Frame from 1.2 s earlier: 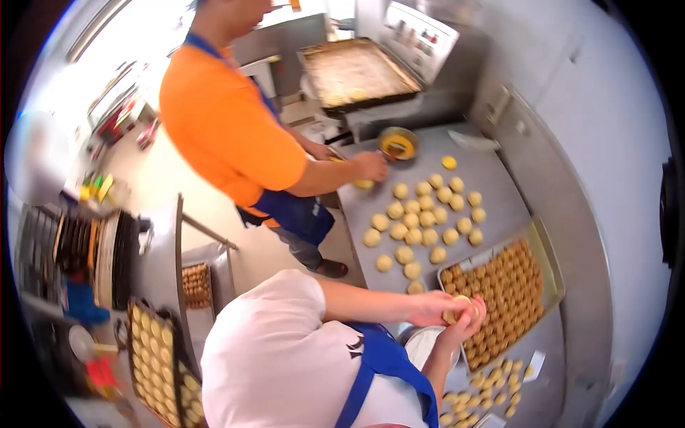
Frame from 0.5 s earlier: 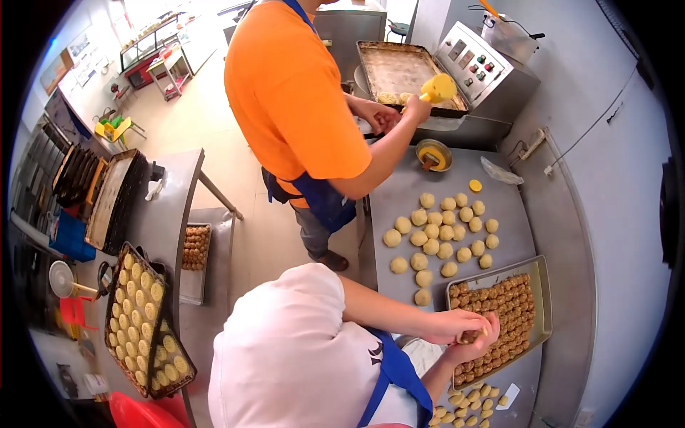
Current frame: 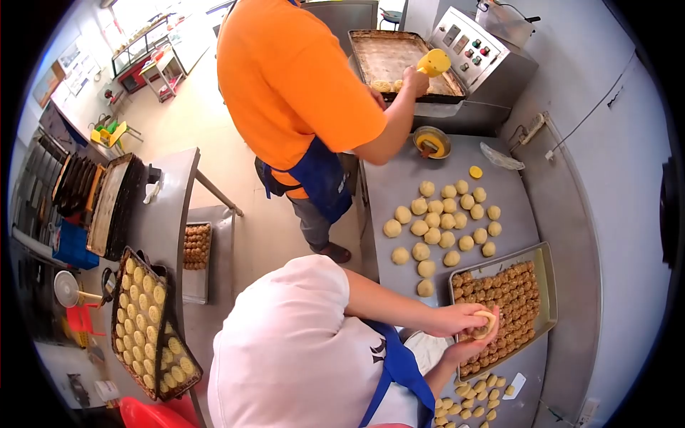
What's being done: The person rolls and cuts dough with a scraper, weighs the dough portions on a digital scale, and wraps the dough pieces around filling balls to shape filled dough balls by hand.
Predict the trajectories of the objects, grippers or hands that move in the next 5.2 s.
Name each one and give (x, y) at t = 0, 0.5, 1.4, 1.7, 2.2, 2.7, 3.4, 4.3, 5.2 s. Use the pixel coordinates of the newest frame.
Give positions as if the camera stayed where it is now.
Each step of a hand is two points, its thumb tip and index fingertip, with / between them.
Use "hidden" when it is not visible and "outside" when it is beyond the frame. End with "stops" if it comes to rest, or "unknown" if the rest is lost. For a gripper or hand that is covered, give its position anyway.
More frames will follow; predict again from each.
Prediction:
filled dough ball: (484, 323) (476, 327) (437, 304) stops
pale yellow dough piece: hidden hidden hidden (489, 319) (478, 324) (466, 321) (451, 317) hidden (436, 338)
left hand: (487, 319)/(493, 322) (478, 331)/(484, 327) (487, 333)/(499, 319) (486, 329)/(499, 315) (479, 332)/(489, 320) (475, 297)/(481, 309) (454, 282)/(453, 315) (447, 318)/(437, 331) (452, 330)/(446, 348)
right hand: (492, 331)/(503, 317) (484, 329)/(482, 315) (490, 327)/(492, 313) (491, 336)/(499, 312) (495, 338)/(492, 315) (458, 316)/(471, 298) (456, 313)/(455, 308) (406, 348)/(432, 341) (439, 343)/(451, 343)

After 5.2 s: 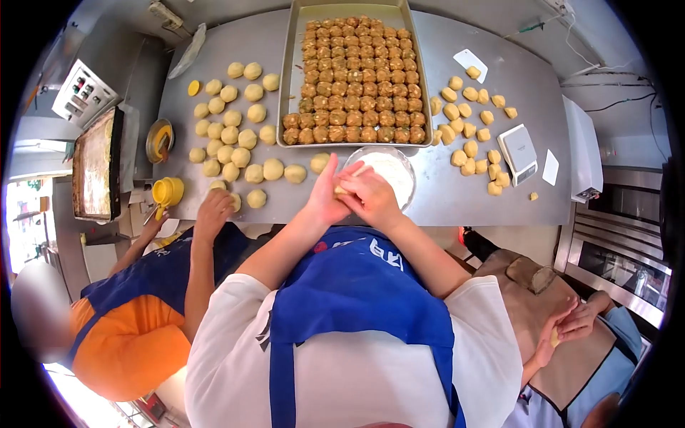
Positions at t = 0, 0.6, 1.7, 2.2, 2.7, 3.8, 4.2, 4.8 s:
pale yellow dough piece: (341, 190) (316, 190) (287, 170) (279, 173) (303, 161) (337, 173) (319, 178) (284, 165)
brown filling ball: (291, 121) (291, 121) (291, 121) (286, 113) (309, 165) (339, 181) (328, 188) (289, 170)
left hand: (340, 162)/(366, 169) (277, 160)/(328, 135) (267, 165)/(283, 158) (275, 163)/(280, 158) (287, 163)/(305, 151) (320, 172)/(335, 143) (314, 173)/(322, 144) (289, 172)/(286, 136)
right hand: (346, 193)/(351, 176) (314, 179)/(298, 131) (284, 118)/(288, 105) (277, 121)/(282, 107) (295, 185)/(298, 143) (331, 175)/(318, 161) (320, 176)/(304, 168) (296, 170)/(274, 152)

